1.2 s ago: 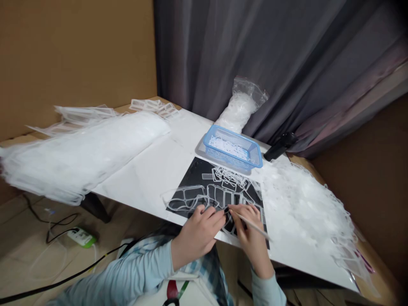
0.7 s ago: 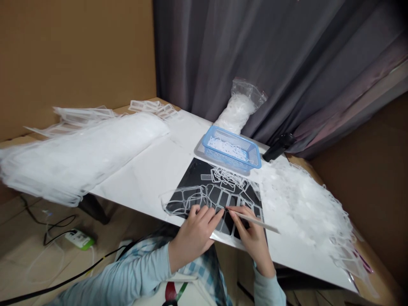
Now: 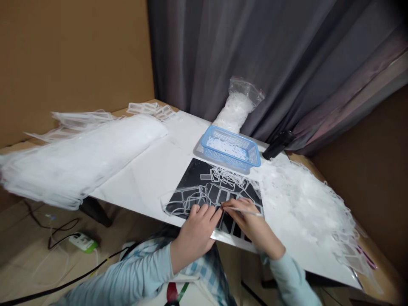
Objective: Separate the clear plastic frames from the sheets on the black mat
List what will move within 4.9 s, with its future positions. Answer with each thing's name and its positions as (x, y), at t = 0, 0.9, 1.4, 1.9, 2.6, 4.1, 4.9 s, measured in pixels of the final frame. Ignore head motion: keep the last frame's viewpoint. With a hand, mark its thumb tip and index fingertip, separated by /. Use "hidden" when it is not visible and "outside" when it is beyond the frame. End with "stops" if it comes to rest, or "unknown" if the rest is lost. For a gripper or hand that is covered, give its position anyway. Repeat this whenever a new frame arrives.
flat metal blade tool: (242, 210) (245, 206) (239, 224) (244, 195) (247, 214) (228, 224) (269, 184)
left hand: (215, 233)/(220, 211) (208, 235)/(220, 210) (208, 232)/(218, 210) stops
right hand: (225, 209)/(221, 210) (229, 206)/(222, 210) (225, 209)/(218, 209) (229, 201)/(226, 203) (232, 199)/(225, 196) (224, 208)/(226, 215) (258, 179)/(253, 179)

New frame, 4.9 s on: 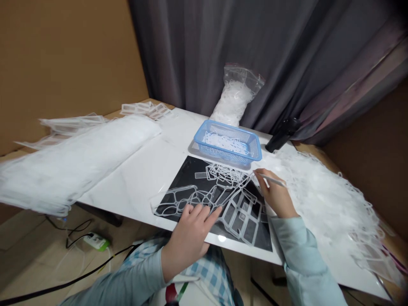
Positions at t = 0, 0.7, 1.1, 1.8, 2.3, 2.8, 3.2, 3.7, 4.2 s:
flat metal blade tool: (271, 179) (251, 185) (244, 194) (297, 190) (273, 180) (249, 192) (244, 226) (322, 190) (258, 189)
left hand: (202, 235)/(221, 208) (217, 238)/(229, 211) (215, 241)/(228, 213) (210, 233)/(228, 214) (206, 234)/(222, 218) (201, 235)/(225, 213) (205, 236)/(224, 215) stops
right hand: (257, 175)/(253, 175) (235, 194)/(235, 201) (231, 201)/(231, 207) (272, 177)/(268, 174) (249, 184)/(248, 190) (232, 203)/(232, 209) (232, 211)/(228, 215) (288, 174)/(284, 170) (242, 199)/(241, 204)

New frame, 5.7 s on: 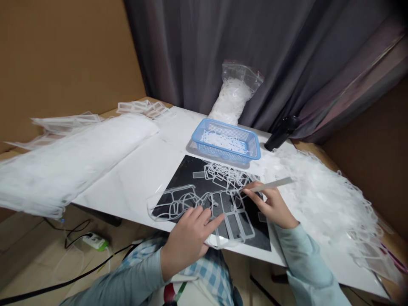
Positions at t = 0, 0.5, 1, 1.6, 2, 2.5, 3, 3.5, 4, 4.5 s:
flat metal blade tool: (269, 185) (252, 192) (250, 197) (250, 194) (254, 191) (257, 188) (254, 186) (250, 189) (255, 196) (286, 186)
right hand: (246, 192)/(243, 197) (237, 204)/(238, 209) (237, 202)/(235, 208) (238, 197)/(237, 203) (242, 197)/(240, 201) (246, 193)/(244, 198) (239, 199)/(240, 205) (237, 202)/(238, 209) (239, 205)/(237, 209) (258, 184)/(254, 185)

